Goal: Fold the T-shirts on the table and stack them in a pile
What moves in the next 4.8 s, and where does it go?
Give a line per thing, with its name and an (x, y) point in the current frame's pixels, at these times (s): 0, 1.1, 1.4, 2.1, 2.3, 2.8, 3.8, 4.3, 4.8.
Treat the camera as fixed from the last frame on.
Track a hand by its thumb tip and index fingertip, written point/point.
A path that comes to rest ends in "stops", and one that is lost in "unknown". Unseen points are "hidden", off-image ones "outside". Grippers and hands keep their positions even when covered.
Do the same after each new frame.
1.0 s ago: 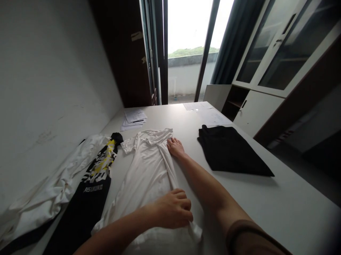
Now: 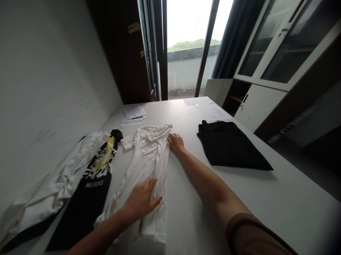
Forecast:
white T-shirt: (147, 172) (157, 163) (157, 162) (158, 165) (158, 168) (159, 161) (165, 163) (167, 164) (168, 165)
left hand: (159, 196)/(158, 183) (167, 178)/(165, 175) (187, 216)/(181, 201) (186, 188)/(191, 181) (141, 147)/(141, 144) (133, 139)/(129, 137) (155, 140)/(158, 138) (159, 142)/(159, 136) (158, 140)/(157, 134)
right hand: (168, 138)/(169, 134) (177, 135)/(176, 135) (176, 147)/(174, 147) (173, 152)/(170, 148) (167, 154)/(165, 151) (152, 177)/(148, 169) (154, 178)/(146, 174) (149, 190)/(147, 188) (150, 194)/(147, 190)

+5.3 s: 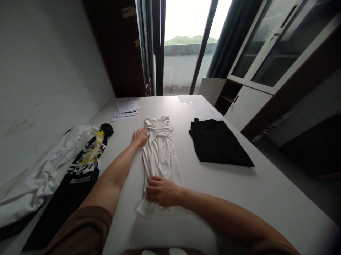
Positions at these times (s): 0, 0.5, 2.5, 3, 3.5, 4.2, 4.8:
white T-shirt: (161, 160) (163, 158) (142, 148) (140, 141) (134, 192) (152, 158) (159, 152)
left hand: (149, 135)/(148, 129) (149, 151)/(153, 147) (146, 154)/(152, 155) (152, 147)/(154, 145) (137, 159)/(139, 162) (153, 132)/(156, 133) (156, 134)/(153, 130)
right hand: (150, 200)/(152, 198) (151, 208)/(155, 202) (166, 160)/(166, 165) (161, 145)/(160, 151) (153, 168)/(149, 177) (169, 132)/(167, 136) (172, 133)/(172, 135)

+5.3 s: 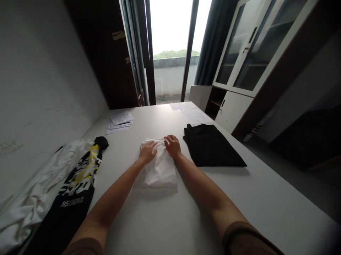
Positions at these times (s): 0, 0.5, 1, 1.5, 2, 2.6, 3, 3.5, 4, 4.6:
white T-shirt: (159, 164) (155, 165) (153, 162) (153, 162) (153, 162) (153, 162) (153, 162) (153, 166) stops
left hand: (156, 150)/(157, 143) (155, 149)/(153, 143) (158, 160)/(158, 152) (175, 183)/(177, 168) (161, 159)/(165, 155) (150, 154)/(146, 148) (152, 156)/(149, 149) (146, 154)/(142, 148) stops
right hand: (165, 141)/(164, 138) (160, 147)/(159, 141) (157, 151)/(154, 146) (160, 149)/(158, 144) (164, 144)/(163, 139) (159, 149)/(160, 143) (156, 152)/(155, 146) (164, 148)/(168, 147) stops

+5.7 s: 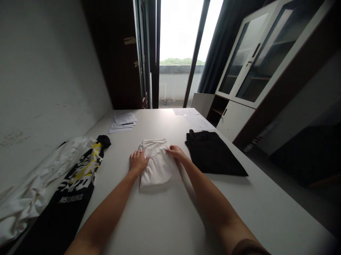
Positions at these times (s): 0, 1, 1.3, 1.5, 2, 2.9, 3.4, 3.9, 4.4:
white T-shirt: (158, 164) (159, 163) (159, 163) (159, 163) (158, 163) (173, 161) (209, 147) (210, 148) (206, 149)
left hand: (148, 157)/(145, 151) (148, 157)/(145, 151) (148, 157)/(145, 151) (148, 157)/(145, 151) (149, 155)/(146, 146) (161, 144)/(162, 142) (185, 139)/(185, 135) (171, 159)/(175, 158) (171, 160)/(174, 159)
right hand: (165, 151)/(170, 153) (165, 150)/(168, 151) (168, 148)/(171, 150) (167, 149)/(169, 147) (162, 148)/(161, 141) (178, 143)/(176, 136) (216, 133)/(217, 129) (195, 150)/(195, 146) (216, 150)/(222, 151)

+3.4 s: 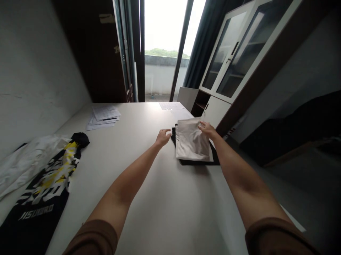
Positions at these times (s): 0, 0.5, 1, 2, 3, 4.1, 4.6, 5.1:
black T-shirt with yellow and white print: (40, 204) (40, 204) (40, 204) (40, 204) (35, 188) (102, 182) (120, 179) (123, 173)
left hand: (171, 134)/(171, 130) (158, 154)/(161, 153) (157, 156)/(160, 154) (157, 156)/(160, 155) (80, 153)/(75, 151) (129, 139)/(130, 141) (138, 134)/(141, 135) (125, 144)/(125, 139)
right hand: (200, 127)/(201, 122) (180, 144)/(181, 140) (200, 143)/(205, 144) (204, 137)/(207, 133) (162, 144)/(161, 141) (137, 146)/(135, 148) (142, 139)/(141, 140) unknown

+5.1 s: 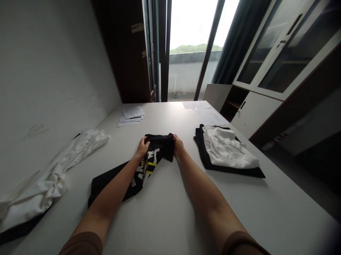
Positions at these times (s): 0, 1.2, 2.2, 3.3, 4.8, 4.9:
black T-shirt with yellow and white print: (145, 166) (146, 159) (147, 161) (156, 163) (155, 152) (156, 153)
left hand: (148, 141)/(148, 136) (134, 127)/(137, 129) (126, 132)/(128, 132) (156, 146)/(157, 144) unknown

